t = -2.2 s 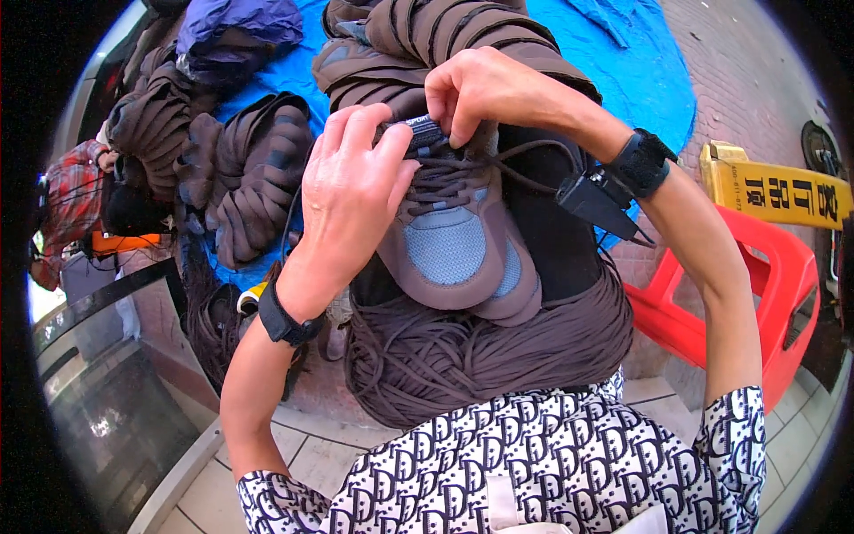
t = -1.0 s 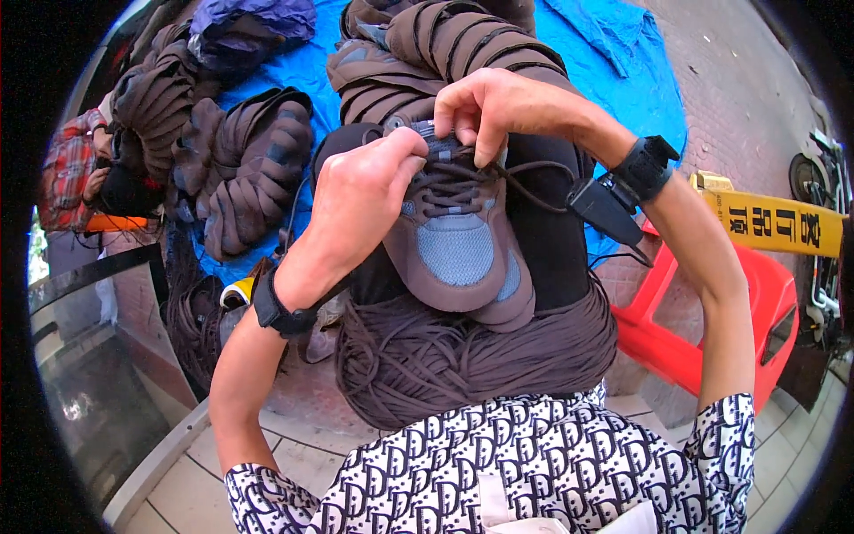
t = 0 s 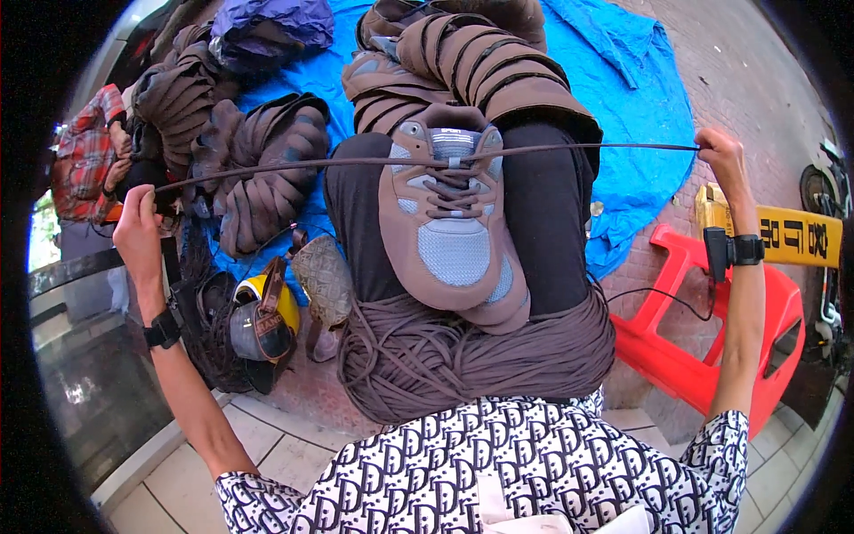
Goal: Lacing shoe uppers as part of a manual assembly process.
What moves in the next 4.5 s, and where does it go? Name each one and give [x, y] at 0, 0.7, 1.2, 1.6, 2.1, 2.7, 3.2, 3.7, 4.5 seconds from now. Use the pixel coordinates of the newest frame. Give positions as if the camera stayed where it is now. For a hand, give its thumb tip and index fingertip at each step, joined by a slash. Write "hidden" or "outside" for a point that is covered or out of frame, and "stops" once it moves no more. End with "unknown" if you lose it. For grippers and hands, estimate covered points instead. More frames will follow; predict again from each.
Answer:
brown and blue shoe upper: [446, 216] [446, 216] [446, 216] [447, 230] [449, 232] [444, 225] [425, 220] [417, 211] [437, 221]
dark brown shoelace: [450, 174] [452, 174] [450, 177] [446, 198] [448, 200] [445, 191] [425, 188] [422, 180] [444, 179]
left hand: [144, 192]/[145, 185] [140, 148]/[148, 138] [241, 116]/[247, 106] [391, 152]/[394, 142] [406, 161]/[420, 136] [408, 165]/[398, 153] [394, 160]/[383, 163] [399, 141]/[396, 136] [502, 98]/[494, 90]
right hand: [703, 149]/[701, 140] [685, 142]/[677, 135] [673, 119]/[666, 101] [443, 165]/[435, 157] [442, 171]/[439, 165] [491, 158]/[486, 148] [476, 162]/[468, 148] [477, 161]/[469, 147] [478, 157]/[477, 143]

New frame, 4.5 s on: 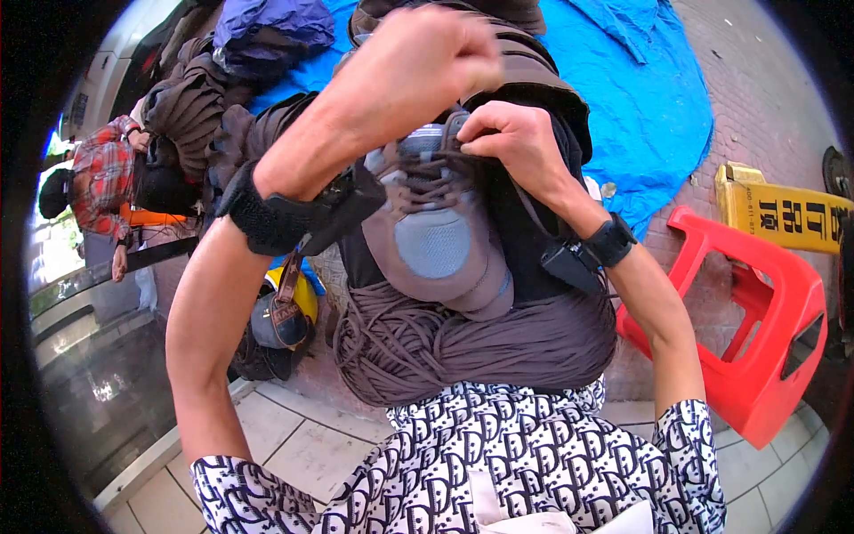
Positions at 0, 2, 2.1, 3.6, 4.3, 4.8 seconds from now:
dark brown shoelace: [430, 176] [411, 156] [410, 156] [385, 154] [437, 144] [436, 136]
left hand: [475, 91]/[468, 83] [362, 107]/[372, 102] [371, 97]/[379, 92] [415, 162]/[412, 134] [450, 134]/[449, 86] [434, 116]/[453, 132]
right hand: [466, 151]/[463, 136] [452, 139]/[439, 105] [445, 136]/[435, 104] unknown

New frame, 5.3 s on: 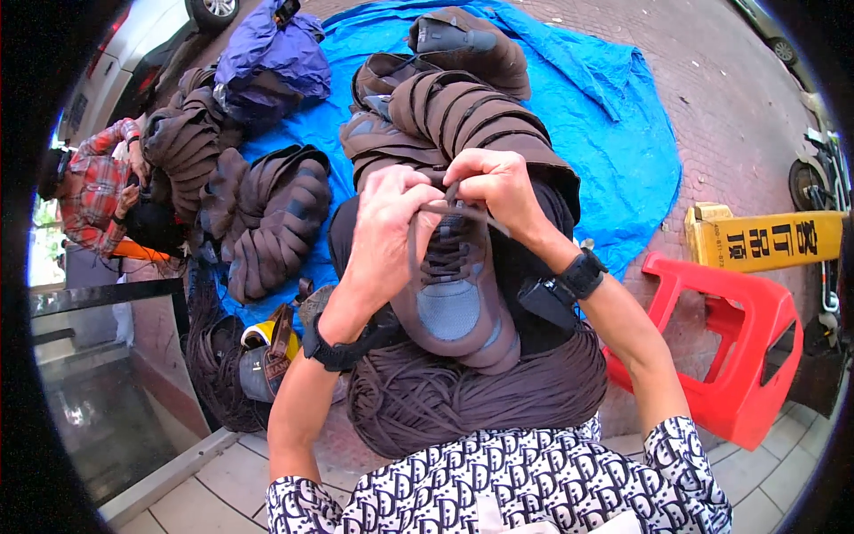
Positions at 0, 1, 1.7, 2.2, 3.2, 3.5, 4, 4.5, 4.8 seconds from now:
brown and blue shoe upper: [446, 280] [446, 280] [454, 279] [456, 281] [518, 174] [475, 175] [531, 194] [500, 232] [513, 221]
dark brown shoelace: [448, 220] [431, 212] [471, 190] [472, 195] hidden hidden hidden hidden hidden
brown and blue shoe upper: [496, 346] [496, 346] [496, 346] [496, 346] [496, 346] [496, 346] [477, 294] stops
left hand: [441, 206]/[440, 194] [413, 177]/[427, 184] [476, 193]/[469, 163] [453, 282]/[465, 215] [472, 213]/[457, 145] [460, 214]/[465, 161] [423, 216]/[440, 208] [529, 154]/[549, 134] [501, 136]/[516, 124]
right hand: [460, 188]/[450, 183] [436, 195]/[420, 176] [516, 154]/[490, 90] [531, 150]/[518, 127] [600, 185]/[582, 158] [484, 188]/[488, 173] [586, 213]/[565, 199] [528, 271]/[525, 251] [561, 251]/[554, 241]

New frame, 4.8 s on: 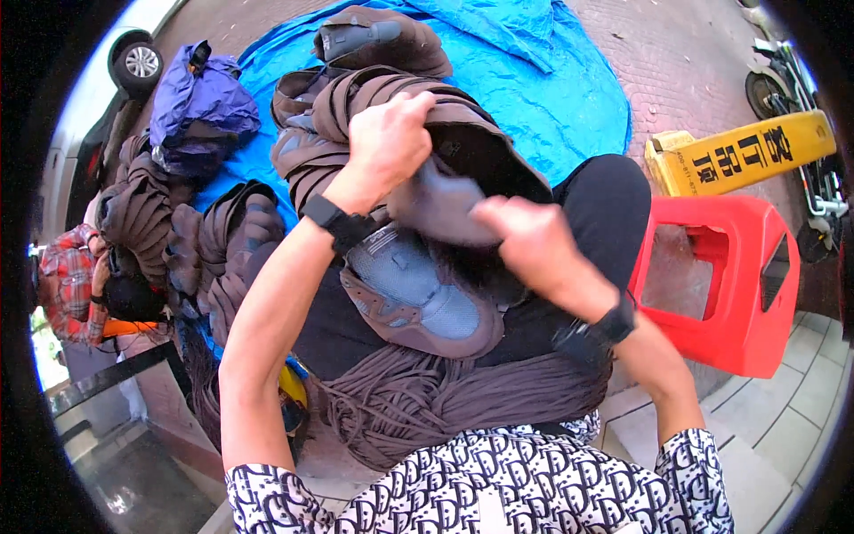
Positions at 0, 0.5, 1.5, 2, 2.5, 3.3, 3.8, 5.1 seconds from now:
brown and blue shoe upper: [444, 207] [453, 125] [433, 138] stops
brown and blue shoe upper: [418, 294] [461, 237] [399, 272] [385, 303] [376, 306] [363, 326] stops
stack of nested brown shoe uppers: [394, 104] [371, 115] stops
dark brown shoelace: hidden hidden hidden hidden hidden hidden [545, 119] [414, 315]
left hand: [407, 124]/[421, 107] [457, 216]/[442, 173] [341, 254]/[350, 217] [387, 245]/[365, 212] [394, 229]/[372, 203] [495, 352]/[497, 347] [296, 381]/[325, 372] [420, 339]/[416, 337]
right hand: [500, 226]/[489, 218] [492, 109]/[484, 111] [440, 272]/[441, 220] [437, 267]/[421, 220] [453, 303]/[430, 248] [543, 304]/[532, 282] [667, 75]/[675, 78] [427, 316]/[419, 304]

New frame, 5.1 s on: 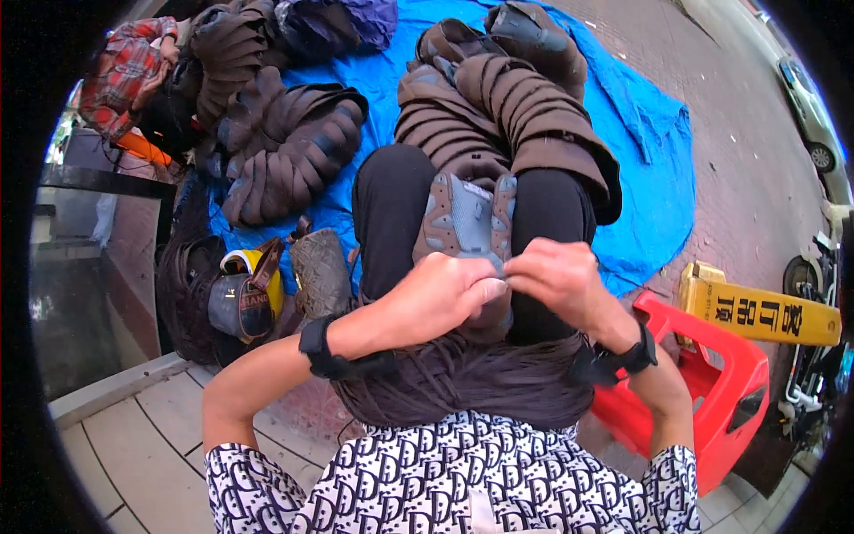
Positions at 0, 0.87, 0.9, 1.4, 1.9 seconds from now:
dark brown shoelace: [504, 276] [489, 261] stops
left hand: [501, 297]/[490, 296] [461, 323]/[483, 297] stops
right hand: [514, 283]/[514, 269] [501, 260]/[511, 261] stops

